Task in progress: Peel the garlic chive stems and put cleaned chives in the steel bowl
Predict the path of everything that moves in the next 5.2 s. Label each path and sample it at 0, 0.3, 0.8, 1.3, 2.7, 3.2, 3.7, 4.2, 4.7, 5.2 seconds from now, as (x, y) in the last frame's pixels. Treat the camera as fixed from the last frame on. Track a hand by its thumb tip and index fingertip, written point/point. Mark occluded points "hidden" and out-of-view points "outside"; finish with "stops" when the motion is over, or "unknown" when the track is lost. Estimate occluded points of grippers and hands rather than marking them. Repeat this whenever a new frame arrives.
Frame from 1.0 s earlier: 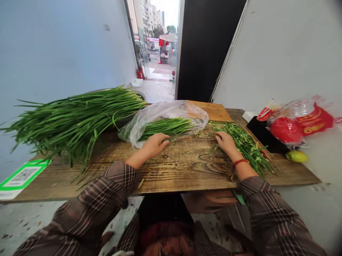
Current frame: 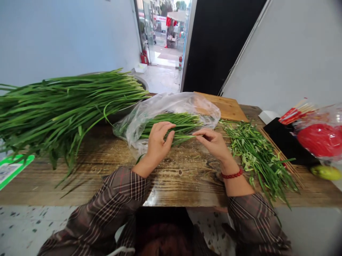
small bunch of garlic chives: (175, 139) (172, 139) (176, 141) (173, 142) (176, 144) (176, 144) (175, 143) (176, 141) (172, 141) (155, 133)
left hand: (173, 132)/(176, 128) (182, 140)/(185, 136) (183, 143)/(183, 148) (182, 143)/(181, 147) (183, 145)/(181, 148) (182, 145)/(180, 149) (181, 145)/(180, 145) (181, 145)/(180, 148) (177, 142)/(178, 142) (164, 130)/(165, 128)
right hand: (196, 137)/(193, 136) (194, 139)/(192, 139) (196, 133)/(194, 133) (187, 141)/(188, 129) (189, 144)/(189, 137) (191, 144)/(189, 138) (199, 136)/(198, 136) (188, 139)/(185, 139) (215, 125)/(213, 133) (202, 131)/(200, 128)

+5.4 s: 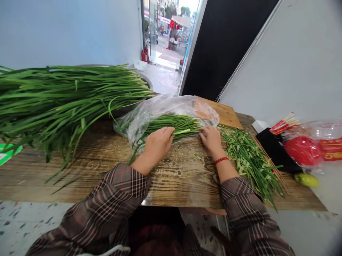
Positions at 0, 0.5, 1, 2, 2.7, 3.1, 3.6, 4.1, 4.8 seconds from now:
small bunch of garlic chives: (167, 135) (173, 136) (176, 143) (174, 143) (171, 145) (172, 144) (170, 139) stops
left hand: (172, 136)/(174, 133) (181, 135)/(185, 134) (185, 143)/(182, 151) (180, 143)/(175, 148) (178, 147)/(177, 148) (180, 145)/(177, 148) (180, 140)/(175, 137) (176, 134)/(174, 139) (177, 135)/(174, 138)
right hand: (201, 133)/(200, 132) (200, 136)/(198, 135) (189, 141)/(190, 129) (198, 144)/(197, 139) (201, 131)/(200, 136) (193, 139)/(194, 137) (206, 133)/(204, 136) (200, 132)/(199, 130) (201, 131)/(199, 130)

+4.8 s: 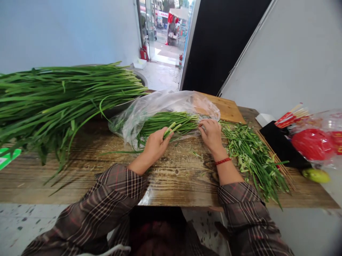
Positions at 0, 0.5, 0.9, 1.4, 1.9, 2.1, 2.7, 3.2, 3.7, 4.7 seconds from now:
small bunch of garlic chives: (165, 136) (166, 135) (169, 137) (167, 137) (170, 140) (168, 138) (163, 134) (164, 134) (170, 141) (170, 139)
left hand: (172, 133)/(171, 136) (174, 133)/(172, 137) (178, 135)/(180, 130) (176, 135)/(174, 141) (179, 139)/(177, 144) (176, 137)/(174, 143) (172, 131)/(171, 134) (173, 130)/(174, 131) (181, 140)/(179, 145) (182, 138)/(177, 145)
right hand: (199, 127)/(197, 126) (199, 127)/(198, 126) (192, 131)/(192, 134) (205, 124)/(205, 130) (186, 135)/(183, 129) (210, 122)/(208, 120) (199, 131)/(197, 126) (200, 132)/(199, 123) (188, 136)/(187, 126) (185, 135)/(186, 124)

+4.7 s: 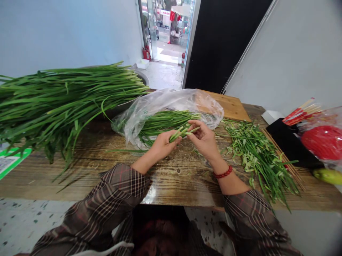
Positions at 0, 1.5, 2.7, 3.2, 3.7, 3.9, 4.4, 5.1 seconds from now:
small bunch of garlic chives: (172, 138) (173, 143) (167, 136) (164, 134) (170, 138) stops
left hand: (183, 137)/(179, 144) (176, 145)/(180, 145) (177, 133)/(175, 137) (170, 133)/(172, 124) (181, 136)/(178, 143) (179, 135)/(171, 142) (178, 136)/(175, 141) (178, 137)/(177, 141)
right hand: (187, 134)/(188, 123) (187, 141)/(180, 133) (209, 125)/(206, 121) (199, 131)/(198, 131) (193, 131)/(192, 128) (202, 125)/(199, 124) (187, 137)/(187, 123) (192, 135)/(190, 133)

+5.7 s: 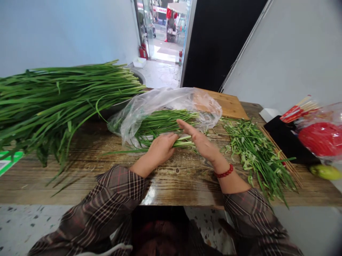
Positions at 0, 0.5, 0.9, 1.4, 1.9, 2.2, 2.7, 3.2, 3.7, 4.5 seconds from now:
small bunch of garlic chives: (170, 144) (157, 139) (165, 133) (167, 135) (170, 136) (170, 136) (172, 139) (172, 142) (168, 135) (151, 126)
left hand: (172, 146)/(178, 143) (162, 130)/(163, 122) (170, 134)/(173, 127) (176, 131)/(179, 131) (179, 134)/(176, 139) (178, 135)/(174, 143) (177, 140)/(175, 143) (172, 144)/(175, 142) (175, 134)/(173, 138) (161, 121)/(156, 124)
right hand: (194, 134)/(179, 121) (205, 126)/(202, 120) (201, 130)/(198, 123) (198, 130)/(197, 118) (189, 132)/(188, 121) (191, 135)/(189, 120) (192, 133)/(188, 129) (186, 138)/(181, 133) (208, 125)/(204, 127) (176, 147)/(175, 144)

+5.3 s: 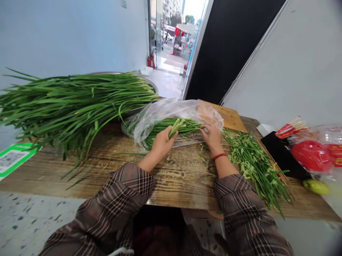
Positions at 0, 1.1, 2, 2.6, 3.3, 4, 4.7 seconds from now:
small bunch of garlic chives: (170, 134) (176, 140) (177, 140) stops
left hand: (177, 132)/(176, 134) (183, 140)/(179, 144) (183, 141)/(181, 144) stops
right hand: (201, 129)/(200, 129) (203, 136)/(203, 129) (204, 137)/(203, 140) (190, 140)/(189, 143) (192, 144)/(192, 140) (203, 135)/(201, 137) (201, 136)/(199, 138)

